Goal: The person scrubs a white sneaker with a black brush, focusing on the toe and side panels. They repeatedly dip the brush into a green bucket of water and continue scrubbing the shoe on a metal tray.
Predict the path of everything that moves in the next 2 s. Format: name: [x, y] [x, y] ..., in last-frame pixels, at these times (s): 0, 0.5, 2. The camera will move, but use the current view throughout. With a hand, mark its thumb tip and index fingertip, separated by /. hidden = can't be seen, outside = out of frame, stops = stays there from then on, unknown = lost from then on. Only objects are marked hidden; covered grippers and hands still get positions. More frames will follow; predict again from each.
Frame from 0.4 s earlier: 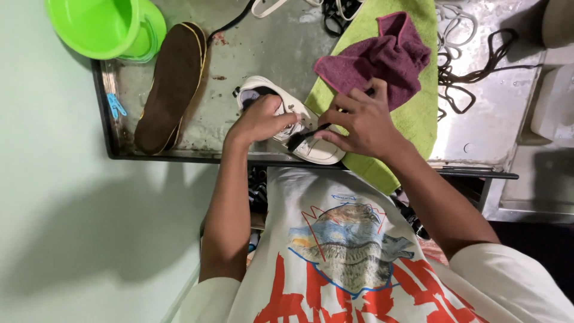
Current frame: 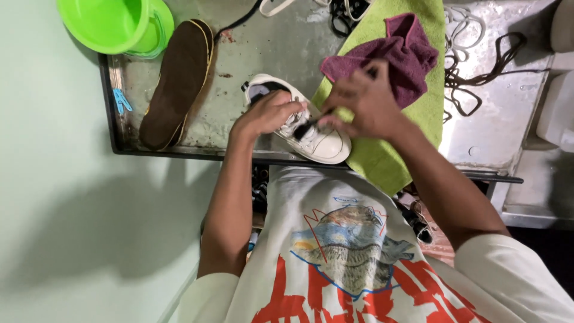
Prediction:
black brush: [321, 117] [325, 112] [337, 114]
left hand: [303, 104]/[282, 109] [305, 102]/[283, 110] [302, 106]/[287, 122]
right hand: [322, 126]/[328, 108] [325, 111]/[326, 96] [335, 120]/[339, 109]

